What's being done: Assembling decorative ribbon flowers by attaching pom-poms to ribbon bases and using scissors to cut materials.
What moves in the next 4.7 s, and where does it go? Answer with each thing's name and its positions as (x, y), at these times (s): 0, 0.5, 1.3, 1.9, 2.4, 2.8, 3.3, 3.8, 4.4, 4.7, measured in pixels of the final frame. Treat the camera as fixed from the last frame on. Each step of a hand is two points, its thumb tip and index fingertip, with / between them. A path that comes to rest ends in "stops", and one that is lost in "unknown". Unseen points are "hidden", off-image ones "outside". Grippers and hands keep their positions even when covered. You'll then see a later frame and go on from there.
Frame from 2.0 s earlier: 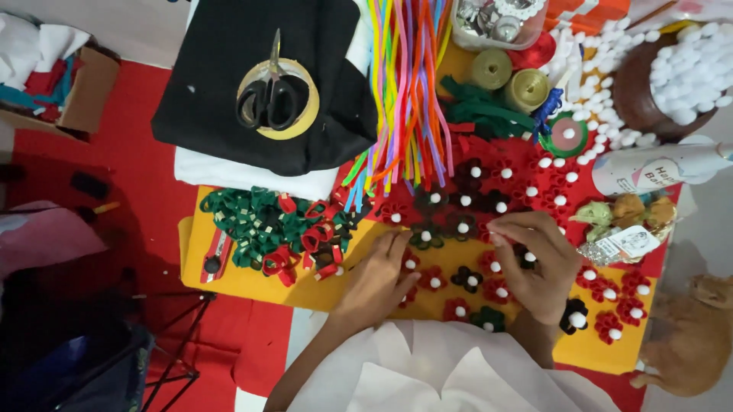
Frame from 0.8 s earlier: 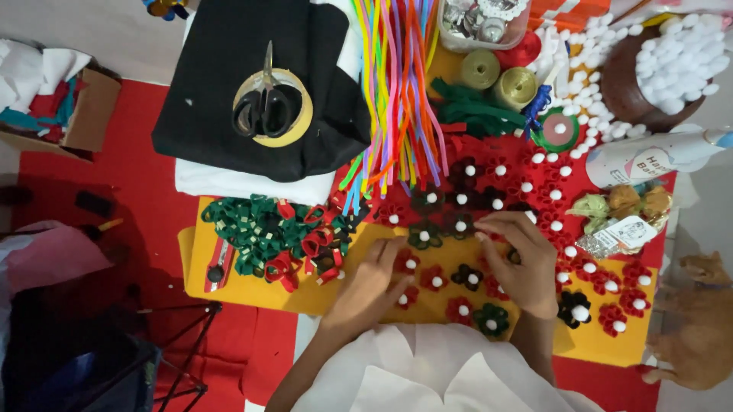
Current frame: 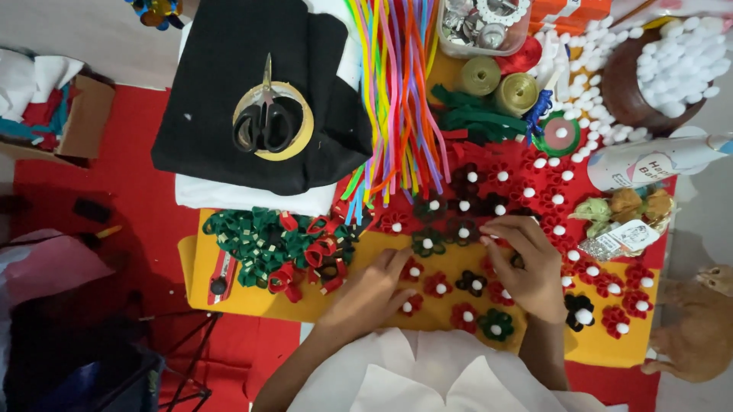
right hand: (484, 240)/(484, 230) (464, 242)/(462, 236) (493, 191)/(486, 177) (514, 201)/(500, 184) (514, 188)/(513, 175) (552, 178)/(542, 170) (546, 168)/(543, 155) (587, 138)/(573, 123) (573, 135)/(564, 117) (544, 137)/(543, 128)

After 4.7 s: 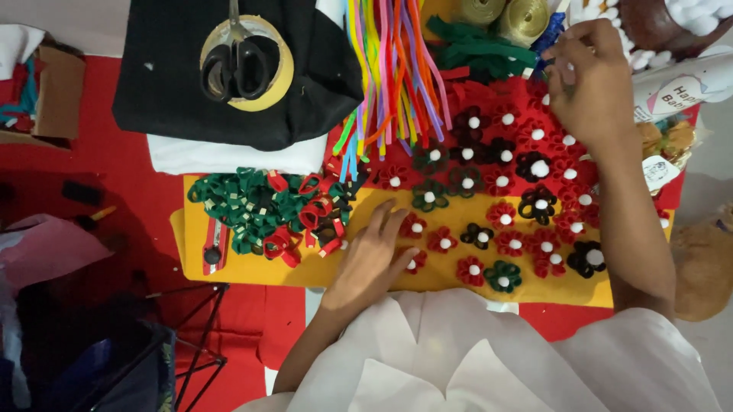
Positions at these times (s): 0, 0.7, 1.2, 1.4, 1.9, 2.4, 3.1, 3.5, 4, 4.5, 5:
left hand: (416, 248)/(408, 211) (414, 269)/(405, 195) (414, 265)/(401, 184) (415, 262)/(398, 181) (415, 259)/(397, 180) (412, 242)/(406, 200) (428, 190)/(428, 173) (435, 162)/(437, 150) (425, 163)/(430, 152) (427, 163)/(435, 149) (418, 166)/(425, 159)
right hand: (554, 67)/(553, 55) (483, 129)/(481, 127) (468, 156)/(464, 146) (463, 155)/(460, 150) (475, 156)/(472, 150) (512, 187)/(508, 178) (492, 207)/(488, 196) (497, 215)/(495, 207) (496, 204)/(493, 197) (498, 194)/(495, 186) (517, 191)/(512, 184)

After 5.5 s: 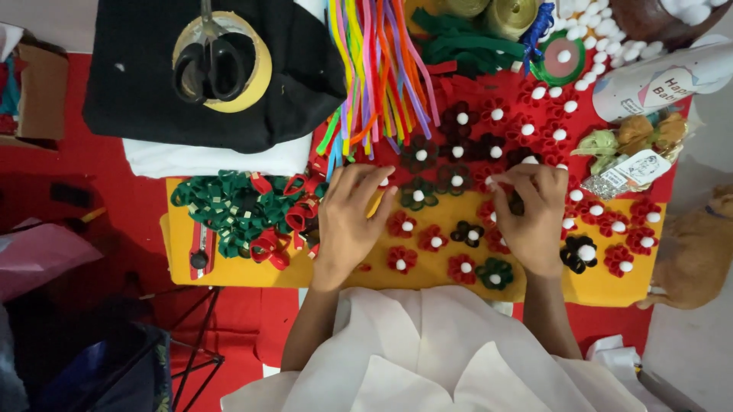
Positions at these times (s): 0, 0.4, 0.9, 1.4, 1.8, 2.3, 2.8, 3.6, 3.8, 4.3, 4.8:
left hand: (391, 184)/(393, 170) (397, 184)/(398, 168) (393, 186)/(397, 173) (436, 182)/(455, 168) (434, 186)/(455, 169) (419, 173)/(443, 149) (430, 178)/(452, 155) (374, 170)/(391, 146) (375, 170)/(386, 145) (367, 179)/(377, 162) (372, 184)/(380, 169)
right hand: (495, 180)/(494, 175) (481, 166)/(480, 161) (470, 147)/(468, 145) (471, 149)/(456, 146) (473, 144)/(466, 139) (486, 147)/(475, 138) (486, 154)/(477, 145) (466, 149)/(457, 141) (465, 151)/(456, 137) (488, 151)/(477, 141) (499, 160)/(491, 150)

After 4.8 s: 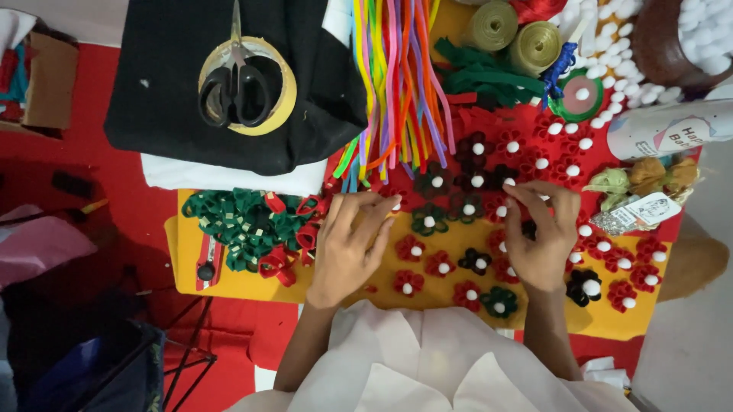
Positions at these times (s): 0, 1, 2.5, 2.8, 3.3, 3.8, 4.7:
left hand: (389, 215)/(398, 200) (392, 220)/(400, 201) (382, 217)/(391, 208) (380, 216)/(388, 206) (374, 213)/(382, 204) stops
right hand: (514, 195)/(507, 185) (507, 201)/(500, 191) (493, 203)/(487, 193) (485, 200)/(479, 188) (481, 202)/(475, 190) (466, 205)/(458, 195) (460, 205)/(452, 195)

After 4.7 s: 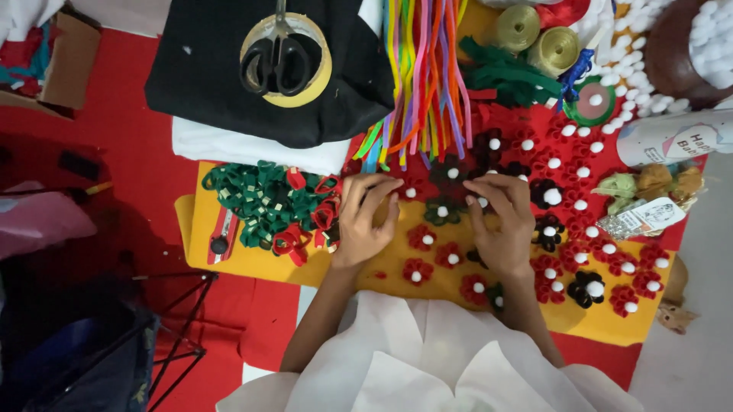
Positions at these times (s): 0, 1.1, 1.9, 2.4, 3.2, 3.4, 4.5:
left hand: (392, 194)/(400, 185) (388, 197)/(398, 187) (391, 200)/(402, 191) (405, 215)/(414, 214) (423, 223)/(431, 219) (425, 222)/(433, 218) (425, 216)/(433, 211)
right hand: (472, 195)/(466, 184) (464, 201)/(456, 191) (467, 210)/(459, 201) (484, 211)/(480, 201) (494, 208)/(496, 193) (489, 207)/(491, 194) (486, 208)/(487, 194)

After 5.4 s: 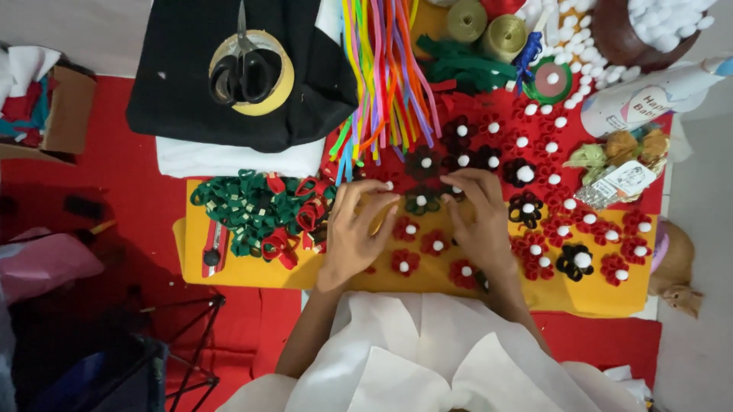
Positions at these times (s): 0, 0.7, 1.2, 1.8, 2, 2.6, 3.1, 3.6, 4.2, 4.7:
left hand: (393, 203)/(398, 196) (399, 200)/(405, 190) (411, 206)/(414, 194) (407, 212)/(410, 198) (404, 213)/(407, 200) (394, 204)/(398, 189) (397, 203)/(404, 191) (398, 199)/(404, 195) (393, 209)/(398, 199) (406, 218)/(406, 203)
right hand: (446, 194)/(442, 177) (471, 185)/(469, 170) (468, 167)/(465, 159) (465, 134)/(462, 128) (468, 138)/(463, 129) (504, 189)/(502, 174) (506, 195)/(504, 183) (493, 204)/(492, 190) (505, 179)/(504, 174) (470, 100)/(477, 101)

